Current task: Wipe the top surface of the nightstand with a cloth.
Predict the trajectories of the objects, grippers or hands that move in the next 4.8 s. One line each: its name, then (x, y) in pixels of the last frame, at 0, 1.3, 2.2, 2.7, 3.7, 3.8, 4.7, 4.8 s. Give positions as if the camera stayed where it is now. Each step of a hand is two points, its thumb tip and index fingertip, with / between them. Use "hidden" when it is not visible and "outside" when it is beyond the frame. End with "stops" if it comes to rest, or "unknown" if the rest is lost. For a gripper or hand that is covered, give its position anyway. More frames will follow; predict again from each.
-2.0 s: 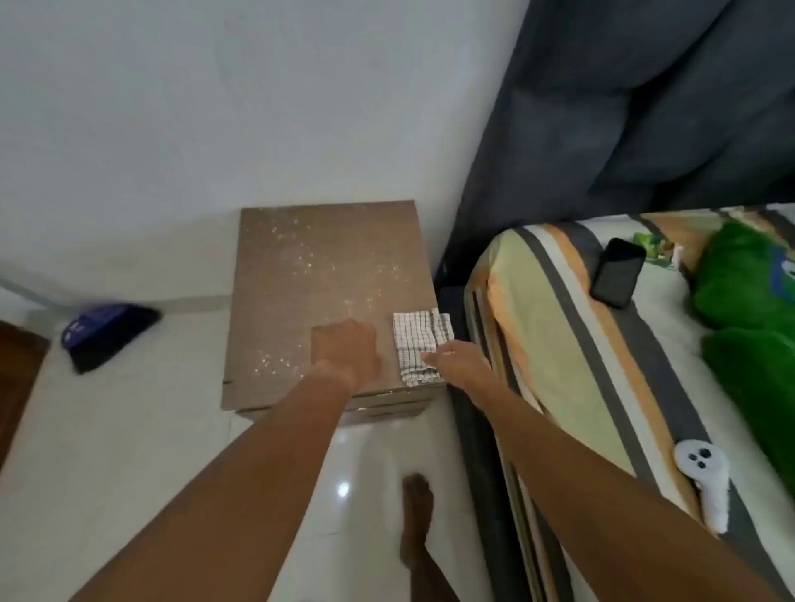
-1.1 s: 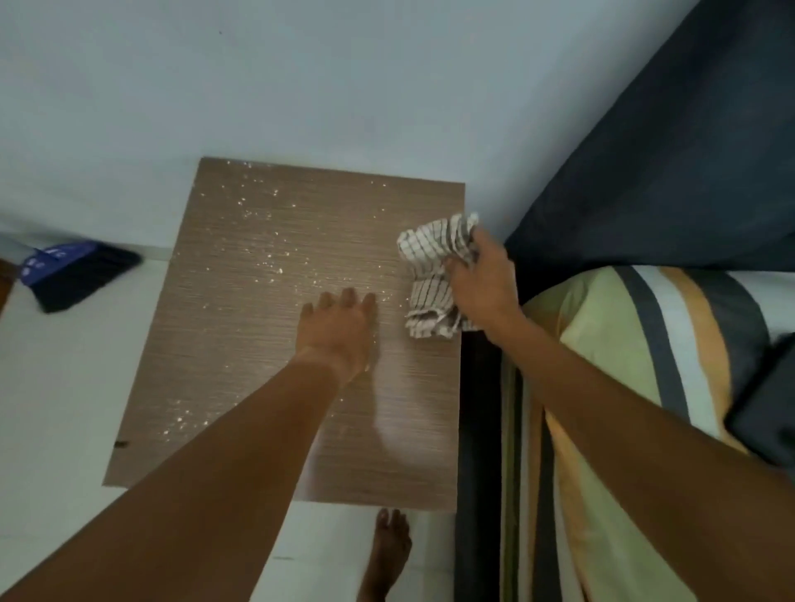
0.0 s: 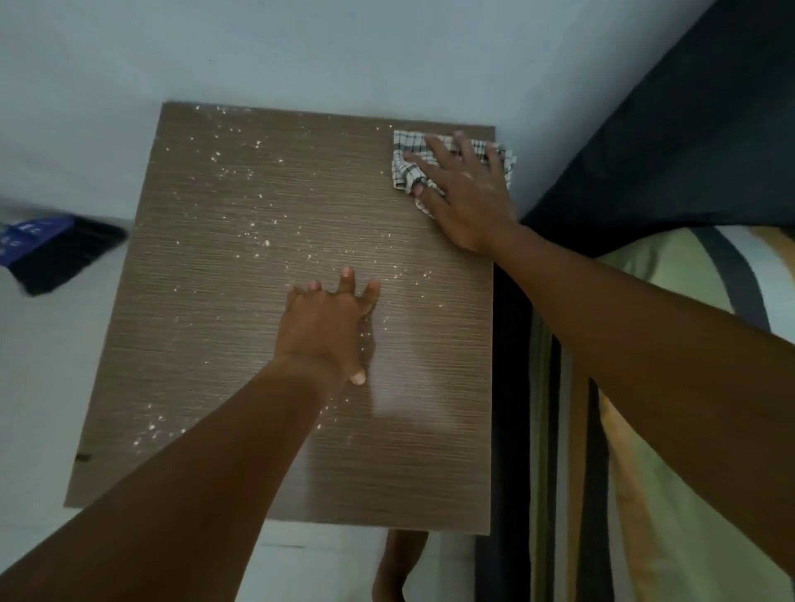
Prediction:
checkered cloth: (442, 159) (423, 383) (435, 295) (386, 254) (335, 421) (347, 436) (334, 300) (325, 260)
left hand: (358, 375)/(374, 272) (329, 439)/(336, 403) (301, 503)/(330, 421) (310, 253)/(318, 229) (284, 394)/(295, 359) (274, 456)/(287, 415) (226, 527)/(253, 439) (241, 431)/(260, 351)
right hand: (419, 188)/(410, 156) (430, 349)/(419, 366) (392, 305)/(397, 269) (360, 276)/(352, 248) (345, 383)/(327, 406) (350, 403)/(341, 411) (308, 328)/(309, 285) (295, 290)/(291, 250)

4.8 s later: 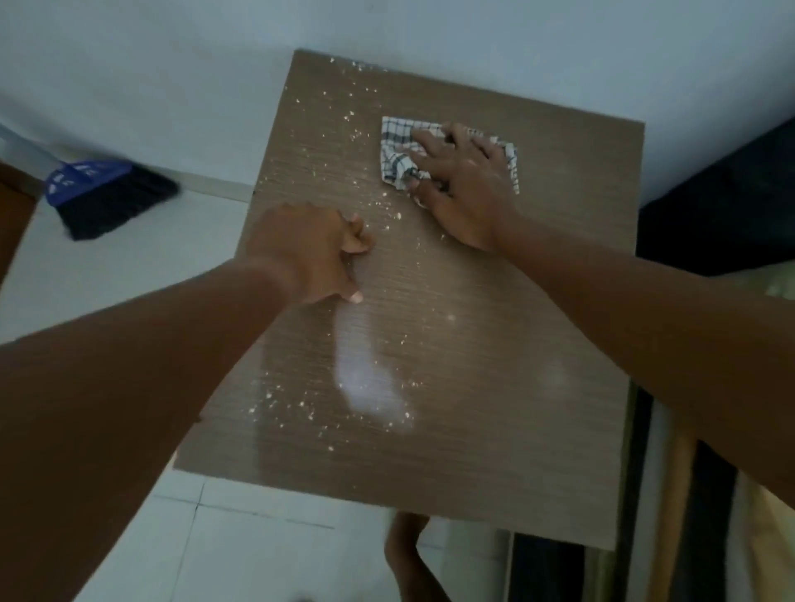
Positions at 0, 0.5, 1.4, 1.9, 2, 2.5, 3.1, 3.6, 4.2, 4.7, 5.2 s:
checkered cloth: (439, 149) (382, 186) (412, 298) (382, 340) (373, 324) (366, 173) (330, 175) (331, 175) (313, 271) (335, 203) (285, 189)
left hand: (369, 301)/(376, 235) (332, 154)/(323, 147) (334, 340)/(327, 323) (304, 470)/(298, 432) (301, 470)/(299, 432) (329, 225)/(320, 206) (285, 120)/(281, 114) (278, 176)/(273, 171) (261, 439)/(262, 397) (281, 314)/(278, 284) (244, 235)/(243, 231)
right hand: (411, 177)/(401, 146) (382, 209)/(358, 193) (422, 267)/(407, 284) (386, 342)/(384, 315) (373, 331)/(375, 298) (355, 194)/(343, 171) (334, 192)/(305, 182) (337, 141)/(316, 137) (320, 272)/(307, 256) (286, 218)/(285, 191) (263, 213)/(246, 192)

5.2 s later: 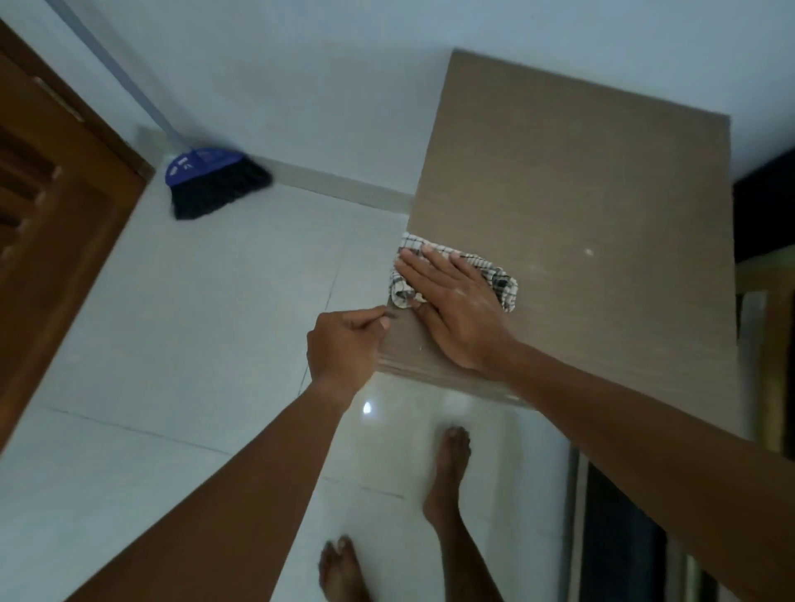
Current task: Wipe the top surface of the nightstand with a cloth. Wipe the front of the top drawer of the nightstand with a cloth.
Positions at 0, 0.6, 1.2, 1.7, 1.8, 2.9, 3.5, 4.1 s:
checkered cloth: (447, 271) (453, 280) (352, 463) (570, 584) (583, 584) outside outside (549, 537)
top wooden drawer: outside outside outside outside outside outside outside (417, 568)
left hand: (387, 319)/(384, 308) (377, 289)/(371, 278) (230, 522)/(248, 477) (272, 571)/(240, 531) (272, 552)/(241, 518) outside outside (439, 541)/(444, 524)
right hand: (415, 296)/(398, 261) (484, 304)/(452, 274) (274, 472)/(291, 409) (518, 534)/(558, 500) (538, 542)/(578, 512) outside outside (564, 547)/(553, 538)

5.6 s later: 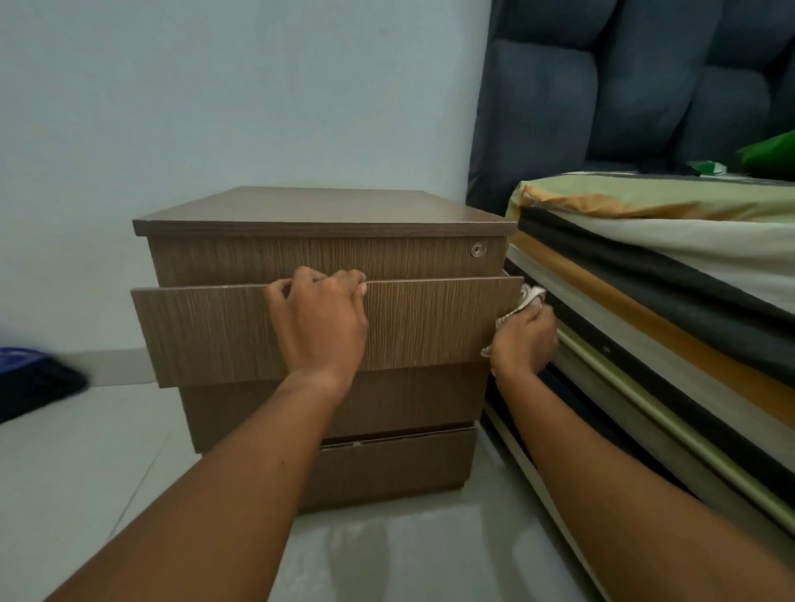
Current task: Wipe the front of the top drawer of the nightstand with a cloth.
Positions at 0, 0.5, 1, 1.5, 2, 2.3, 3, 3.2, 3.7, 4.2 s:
checkered cloth: (524, 305) (454, 295) (363, 340) (429, 323) (511, 328) (481, 363) (349, 334) (344, 352) (245, 295) (128, 405)
top wooden drawer: (338, 329) (308, 336) (262, 347) (258, 370) (354, 387) (465, 393) (482, 370) (438, 370) (274, 347) (91, 412)
left hand: (356, 276)/(360, 272) (331, 280)/(333, 276) (282, 284)/(283, 282) (289, 294)/(287, 297) (364, 332)/(366, 342) (309, 335)/(317, 330) (294, 275)/(338, 309) (306, 291)/(311, 298) (149, 293)/(170, 296) outside/(14, 384)
right hand: (538, 301)/(516, 308) (424, 303)/(440, 270) (342, 380)/(338, 335) (442, 320)/(446, 307) (527, 338)/(517, 325) (458, 342)/(457, 341) (343, 358)/(324, 326) (348, 381)/(319, 355) (231, 344)/(217, 297) (177, 431)/(100, 431)

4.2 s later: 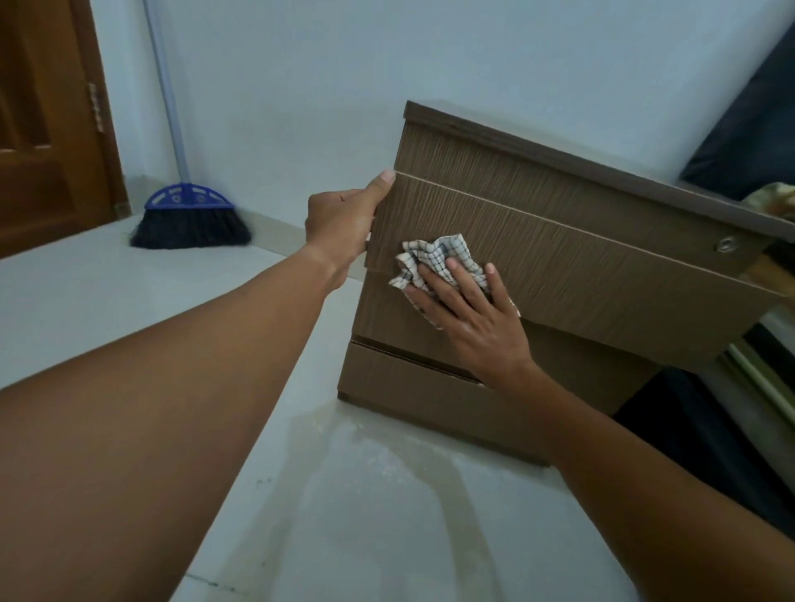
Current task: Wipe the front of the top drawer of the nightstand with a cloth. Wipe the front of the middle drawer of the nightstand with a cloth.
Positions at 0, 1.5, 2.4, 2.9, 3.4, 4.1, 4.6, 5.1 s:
checkered cloth: (437, 268) (500, 297) (688, 409) (701, 444) (714, 479) (698, 443) (671, 405) (546, 392)
top wooden drawer: (553, 273) (738, 348) stops
middle wooden drawer: (503, 354) (516, 335) (541, 371) (560, 400) (570, 405) (704, 487) outside (741, 487)
left hand: (394, 171)/(390, 209) (484, 301)/(478, 308) (568, 352)/(533, 323) (594, 376)/(559, 362) (586, 369)/(558, 360) (644, 391)/(637, 395) (622, 342)/(627, 382) (576, 308)/(562, 339)
right hand: (454, 310)/(418, 279) (498, 317)/(501, 286) (666, 416)/(713, 417) unknown

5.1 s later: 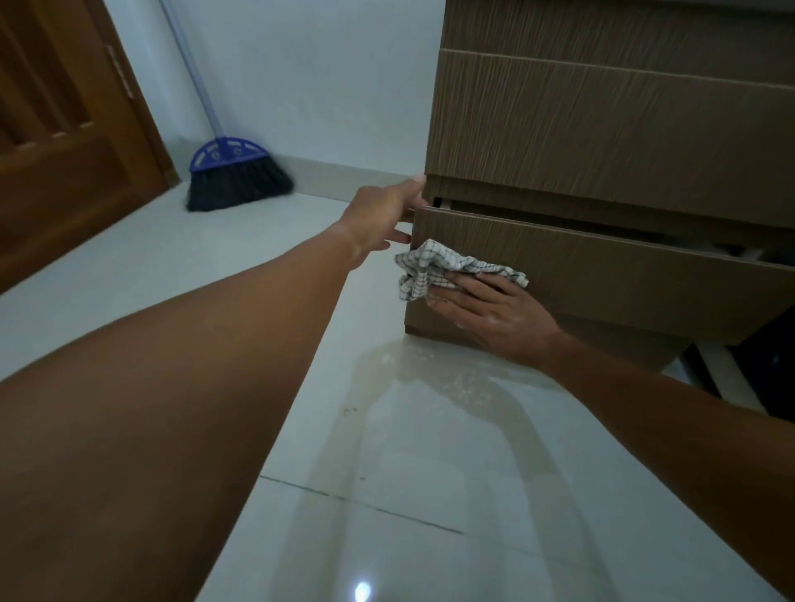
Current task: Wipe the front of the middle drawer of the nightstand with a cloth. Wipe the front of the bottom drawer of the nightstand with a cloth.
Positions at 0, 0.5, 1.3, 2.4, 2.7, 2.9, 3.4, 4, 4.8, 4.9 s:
checkered cloth: (445, 269) (340, 264) (366, 279) (691, 237) (525, 266) (474, 267) (521, 296) (449, 355) (525, 335) (510, 334)
middle wooden drawer: (596, 279) (466, 281) (271, 318) (547, 196) stops
bottom wooden drawer: (565, 344) (565, 344) (565, 344) (565, 344) (512, 306) (473, 305) (394, 330) (417, 346) (464, 357) (479, 357)
left hand: (423, 178)/(430, 214) (337, 200)/(321, 206) (260, 305)/(256, 273) (479, 298)/(497, 254) (477, 294)/(486, 278) (442, 284)/(444, 286) (395, 303)/(369, 313) (431, 318)/(393, 331) (460, 317)/(438, 348) (469, 318)/(451, 346)
right hand: (464, 311)/(436, 289) (352, 304)/(314, 275) (392, 295)/(348, 291) (670, 275)/(654, 252) (524, 309)/(523, 271) (465, 303)/(470, 268) (522, 313)/(527, 298) (431, 361)/(439, 350) (508, 350)/(509, 324) (497, 348)/(493, 326)

